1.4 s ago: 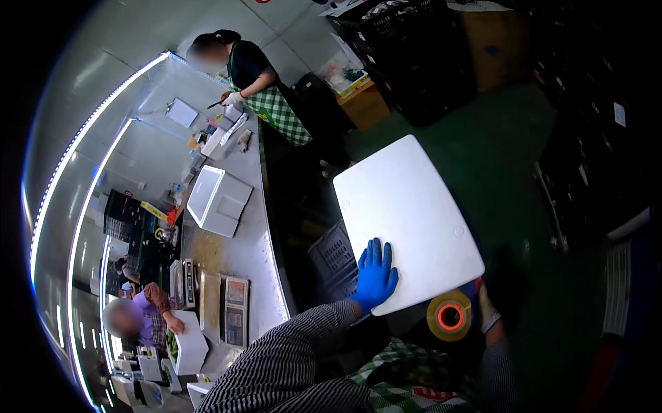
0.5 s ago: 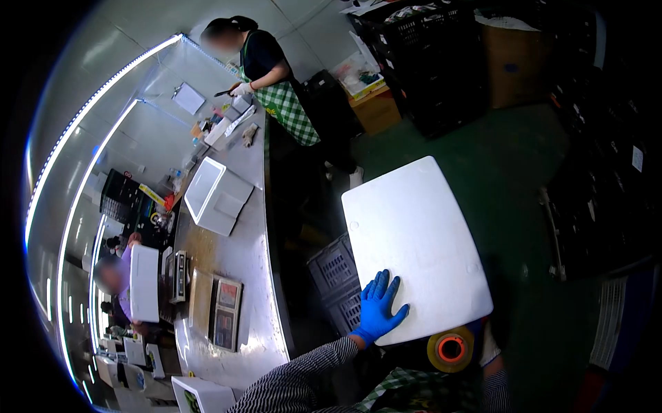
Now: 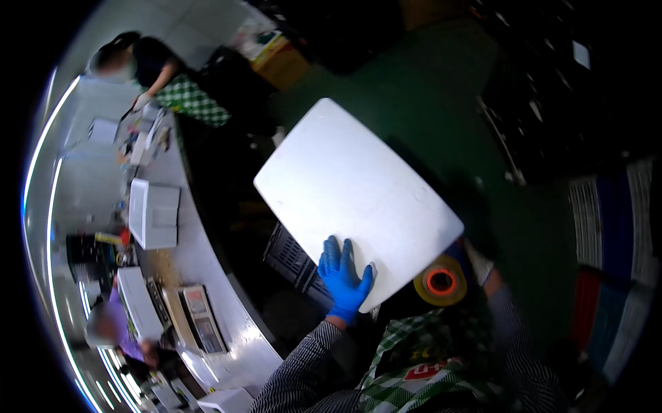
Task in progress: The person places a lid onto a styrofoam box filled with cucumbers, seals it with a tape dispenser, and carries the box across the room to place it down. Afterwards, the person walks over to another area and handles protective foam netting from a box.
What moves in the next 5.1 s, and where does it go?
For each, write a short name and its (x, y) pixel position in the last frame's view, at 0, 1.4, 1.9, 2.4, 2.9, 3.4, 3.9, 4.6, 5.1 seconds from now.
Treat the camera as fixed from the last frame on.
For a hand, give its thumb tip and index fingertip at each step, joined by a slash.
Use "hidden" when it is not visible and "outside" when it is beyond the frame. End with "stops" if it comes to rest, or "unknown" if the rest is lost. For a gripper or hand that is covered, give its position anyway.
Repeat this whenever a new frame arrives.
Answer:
blue and orange tape dispenser: (442, 279) (453, 339) (483, 351) (505, 320) (522, 284) (487, 286) (475, 320) (421, 340) (411, 322)
left hand: (372, 267)/(347, 242) (428, 302)/(454, 268) (501, 306)/(490, 295) (527, 288)/(522, 288) (537, 207)/(530, 201) (490, 179)/(494, 159) (484, 257)/(516, 230) (489, 250)/(522, 232) (437, 138)/(439, 112)
right hand: (464, 238)/(454, 235) (474, 338)/(462, 331) (499, 358)/(486, 341) (510, 341)/(501, 318) (525, 299)/(522, 292) (491, 302)/(488, 289) (492, 323)/(480, 316) (435, 344)/(426, 333) (429, 324)/(421, 317)

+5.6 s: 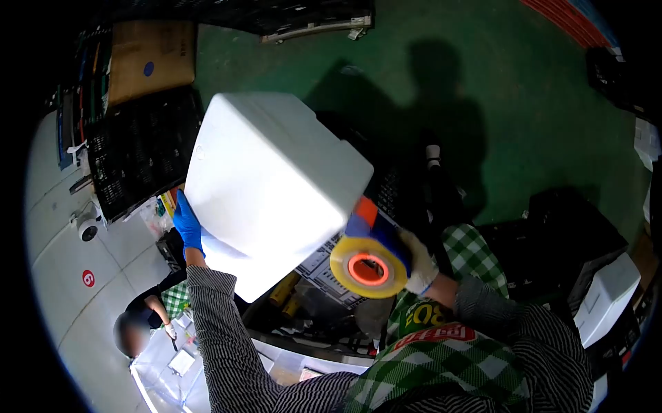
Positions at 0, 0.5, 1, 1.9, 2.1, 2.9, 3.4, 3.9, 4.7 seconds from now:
blue and orange tape dispenser: (369, 258) (350, 221) (361, 256) (311, 306) (271, 313) (266, 314) (293, 320) (286, 336) (256, 319)
left hand: (182, 195)/(183, 191) (186, 193)/(182, 190) (273, 240)/(229, 227) unknown
right hand: (399, 232)/(382, 234) (386, 188)/(363, 193) (396, 235)/(374, 234) (318, 300)/(308, 301) (307, 309)/(298, 309) (293, 291)/(282, 293) (297, 307)/(287, 310) (279, 342)/(269, 336) (256, 304)/(236, 299)

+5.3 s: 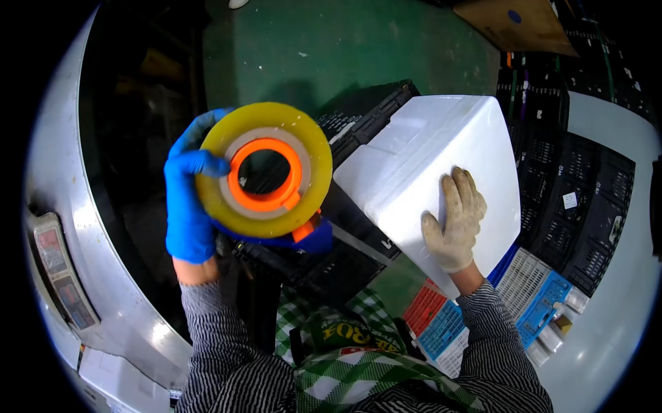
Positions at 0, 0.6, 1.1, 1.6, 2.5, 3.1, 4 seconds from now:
blue and orange tape dispenser: (266, 178) (373, 105) (391, 112) (408, 113) (442, 117) (440, 110) (419, 161)
left hand: (217, 161)/(229, 112) (360, 53)/(368, 61) (395, 60)/(396, 69) (450, 81)/(430, 69) (458, 85)/(436, 64) (456, 84)/(435, 60) (454, 117)/(440, 104)
right hand: (427, 216)/(447, 177) (427, 211)/(444, 172) (424, 209)/(446, 170) (462, 239)/(479, 195) (515, 199)/(519, 160) (527, 168)/(516, 121) (451, 143)/(390, 157)

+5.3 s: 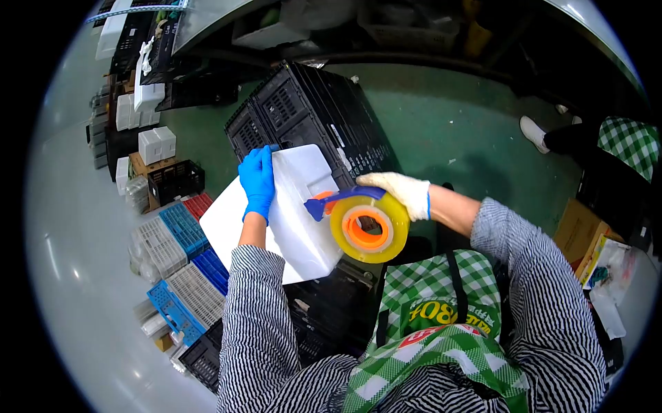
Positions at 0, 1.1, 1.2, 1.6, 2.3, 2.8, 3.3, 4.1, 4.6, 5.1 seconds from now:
blue and orange tape dispenser: (364, 220) (406, 191) (411, 195) (454, 236) (496, 282) (465, 293) (582, 240) (621, 239) (554, 273) (507, 280)
left hand: (268, 148)/(274, 150) (275, 151)/(277, 159) (277, 152)/(277, 159) (306, 197)/(293, 207) (339, 244)/(325, 253) (336, 244)/(324, 255) (430, 234)/(427, 240) (635, 242)/(636, 191) (603, 271)/(626, 252) (499, 251)/(510, 255)
right hand: (361, 179)/(357, 194) (383, 168)/(396, 177) (394, 166)/(403, 177) (468, 200)/(459, 207) (536, 262)/(519, 262) (514, 271)/(491, 269) (610, 213)/(594, 208) (638, 199)/(629, 208) (594, 243)/(571, 250) (558, 264)/(528, 265)

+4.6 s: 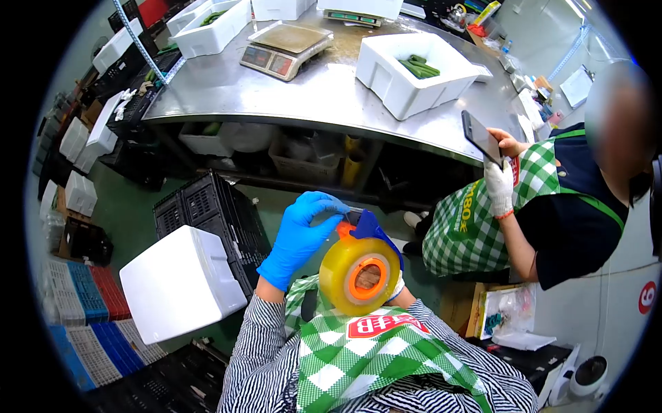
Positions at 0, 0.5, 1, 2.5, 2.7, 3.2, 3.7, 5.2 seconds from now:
blue and orange tape dispenser: (361, 268) (338, 276) (334, 274) (269, 158) (265, 140) (237, 113) (209, 110) (211, 73)
left hand: (339, 219)/(345, 208) (289, 216)/(291, 215) (276, 209)/(280, 209) (235, 119)/(243, 115) (222, 108)/(232, 109) (206, 102)/(211, 102) (180, 110)/(182, 108) (197, 302)/(193, 301)
right hand: (384, 246)/(365, 251) (357, 259)/(336, 262) (356, 253)/(334, 257) (282, 117)/(269, 126) (273, 102)/(263, 110) (235, 80)/(232, 91) (199, 80)/(200, 92) (166, 271)/(149, 258)

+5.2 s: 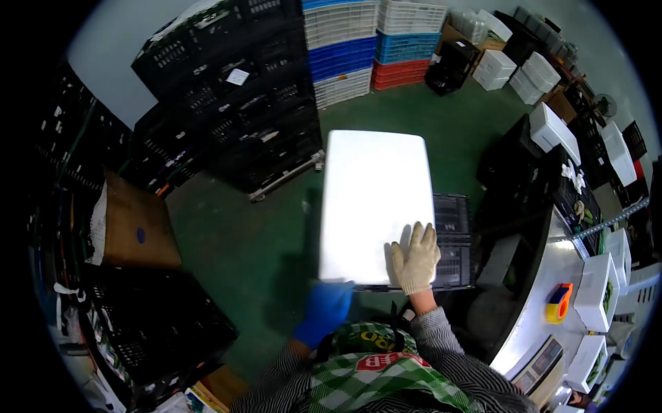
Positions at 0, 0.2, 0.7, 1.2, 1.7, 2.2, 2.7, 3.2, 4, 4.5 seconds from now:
white styrofoam box with lid: (375, 206) (375, 206) (375, 206) (375, 206) (375, 206) (375, 206) (375, 206) (378, 210) (410, 158) (433, 88)
left hand: (347, 293)/(350, 286) (251, 289)/(252, 283) (250, 237)/(253, 232) (283, 92)/(289, 92) outside outside outside (396, 137)/(395, 151) (418, 107)/(418, 118) (446, 48)/(448, 57)
right hand: (399, 248)/(423, 228) (380, 241)/(399, 220) (386, 235)/(409, 218) (401, 262)/(413, 287) (404, 259)/(399, 286) (404, 263)/(394, 285) (404, 263)/(392, 277) (407, 281)/(401, 274) (445, 181)/(441, 183) (459, 107)/(458, 113)

